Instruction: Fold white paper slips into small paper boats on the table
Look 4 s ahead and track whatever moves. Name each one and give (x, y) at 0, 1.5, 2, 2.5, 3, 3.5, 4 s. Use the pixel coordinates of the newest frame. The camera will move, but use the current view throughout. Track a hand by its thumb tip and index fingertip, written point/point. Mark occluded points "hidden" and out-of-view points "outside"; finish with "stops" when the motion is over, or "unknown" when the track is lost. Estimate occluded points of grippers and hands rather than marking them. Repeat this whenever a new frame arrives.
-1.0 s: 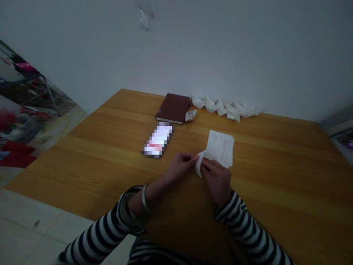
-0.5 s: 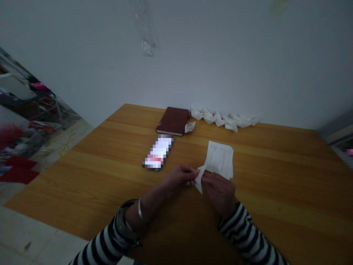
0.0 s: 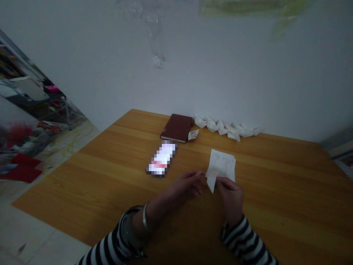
small folded paper boat: (211, 181) (187, 134) (182, 164) (183, 164) (185, 164) (189, 159) (193, 154)
left hand: (202, 174)/(204, 177) (195, 175)/(196, 176) (180, 154)/(187, 159) unknown
right hand: (215, 181)/(214, 182) (189, 134)/(188, 134) (181, 169)/(177, 172) (187, 180)/(183, 168) (210, 200)/(205, 195) (218, 133)/(215, 132) (214, 128)/(211, 127)

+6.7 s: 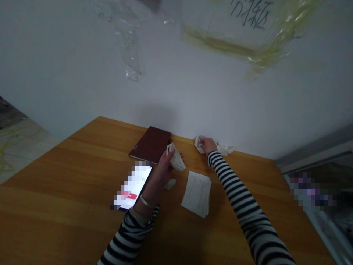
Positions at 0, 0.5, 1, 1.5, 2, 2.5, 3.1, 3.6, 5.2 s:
white paper boat: (199, 145) (196, 145) (190, 153) (188, 154) hidden hidden hidden hidden hidden
white paper boat: (210, 153) (210, 153) (210, 153) (210, 153) (210, 153) (211, 151) (201, 153) (196, 163) hidden
white paper boat: (222, 149) (222, 149) (222, 149) (222, 149) (222, 149) (222, 149) (222, 149) (222, 149) (201, 151)
right hand: (199, 142)/(200, 140) (192, 143)/(192, 142) (188, 153)/(185, 149) (187, 156)/(184, 154) (179, 162)/(178, 164) (212, 150)/(212, 149) (203, 152)/(201, 148) (198, 166)/(197, 163) (203, 149)/(201, 145)

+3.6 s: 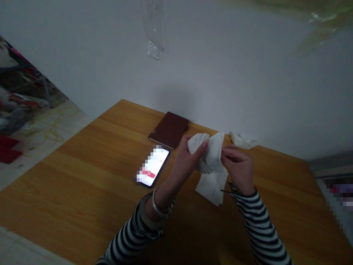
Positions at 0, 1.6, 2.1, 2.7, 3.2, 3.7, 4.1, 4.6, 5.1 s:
white paper boat: (199, 148) (194, 144) (194, 143) (194, 146) (197, 146) (193, 144) (197, 146) (194, 143) (193, 143)
white paper boat: (238, 141) (223, 140) (210, 146) hidden hidden hidden hidden hidden hidden
white paper boat: (249, 144) (249, 144) (249, 144) (249, 144) (246, 142) (244, 139) (232, 138) (213, 147) (215, 146)
left hand: (206, 142)/(198, 140) (193, 134)/(190, 135) (198, 135)/(190, 135) (201, 137)/(192, 138) (201, 138)/(194, 140) (196, 136)/(189, 137) (195, 134)/(193, 139) (198, 135)/(191, 136) (199, 135)/(192, 135)
right hand: (219, 154)/(217, 152) (225, 138)/(222, 133) (212, 146)/(210, 141) (203, 150)/(198, 150) (231, 136)/(229, 134) (248, 142)/(247, 140) (232, 138)/(230, 134) (215, 151)/(210, 144) (212, 148)/(211, 142)

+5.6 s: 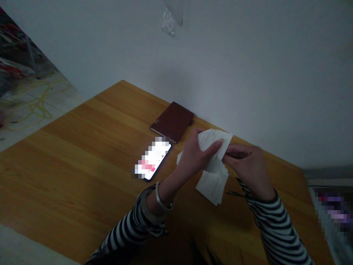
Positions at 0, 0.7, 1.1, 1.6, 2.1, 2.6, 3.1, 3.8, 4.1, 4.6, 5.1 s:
small folded paper boat: (190, 166) (190, 166) (190, 166) (185, 164) (183, 173) (182, 161) stops
white paper boat: (211, 146) (211, 150) (208, 139) stops
white printed paper slip: (212, 185) (212, 185) (212, 185) (212, 185) (215, 182) (215, 181) (210, 194) (197, 203) (192, 202) (202, 206) (203, 209)
left hand: (222, 141)/(208, 137) (191, 125)/(197, 126) (191, 156)/(189, 147) (180, 169)/(186, 163) (192, 173)/(189, 169) (197, 188)/(208, 182) (193, 178)/(197, 167) (193, 202)/(196, 193) (190, 192)/(191, 184) (190, 194)/(200, 193) (196, 204)/(198, 202)
right hand: (218, 156)/(215, 150) (215, 153)/(213, 148) (216, 137)/(214, 134) (228, 188)/(223, 181) (212, 193)/(218, 180) (206, 194)/(205, 185) (214, 215)/(207, 205) (203, 212)/(200, 210) (197, 216)/(196, 215) (210, 209)/(207, 218) (211, 211)/(207, 224)

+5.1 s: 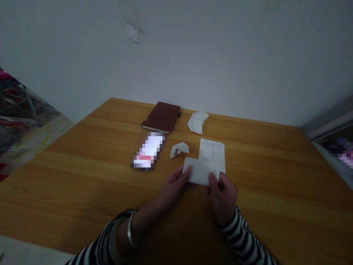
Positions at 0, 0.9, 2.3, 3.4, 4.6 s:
white printed paper slip: (201, 172) (200, 172) (198, 171) (193, 165) (195, 167)
left hand: (192, 168)/(197, 170) (189, 166)/(196, 173) (186, 167)/(190, 177) (203, 177)/(202, 194) (187, 163)/(191, 164)
right hand: (210, 174)/(211, 189) (210, 173)/(210, 189) (204, 175)/(204, 193) (203, 176)/(203, 193) (213, 174)/(212, 164)

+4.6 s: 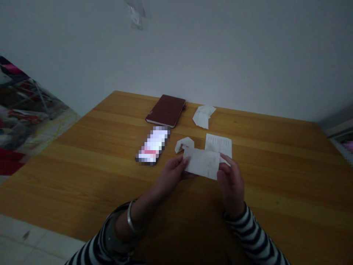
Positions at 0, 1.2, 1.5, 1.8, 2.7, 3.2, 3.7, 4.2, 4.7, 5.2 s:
white printed paper slip: (201, 163) (214, 173) (210, 164) (209, 166) (209, 170) (208, 170) (207, 171) (208, 173) (208, 179) (208, 177)
left hand: (193, 159)/(197, 160) (205, 195)/(211, 173) (199, 172)/(204, 170) (199, 167)/(200, 165) (198, 165)/(198, 161) (197, 166)/(197, 161) (196, 166)/(192, 155) (199, 168)/(195, 156) (204, 172)/(197, 167) (201, 174)/(197, 173)
right hand: (220, 170)/(219, 160) (216, 180)/(214, 168) (216, 174)/(213, 174) (213, 174)/(217, 185) (213, 176)/(215, 187) (213, 175)/(218, 177) (212, 174)/(219, 161) (211, 173)/(208, 166) (210, 175)/(212, 181) (212, 176)/(215, 183)

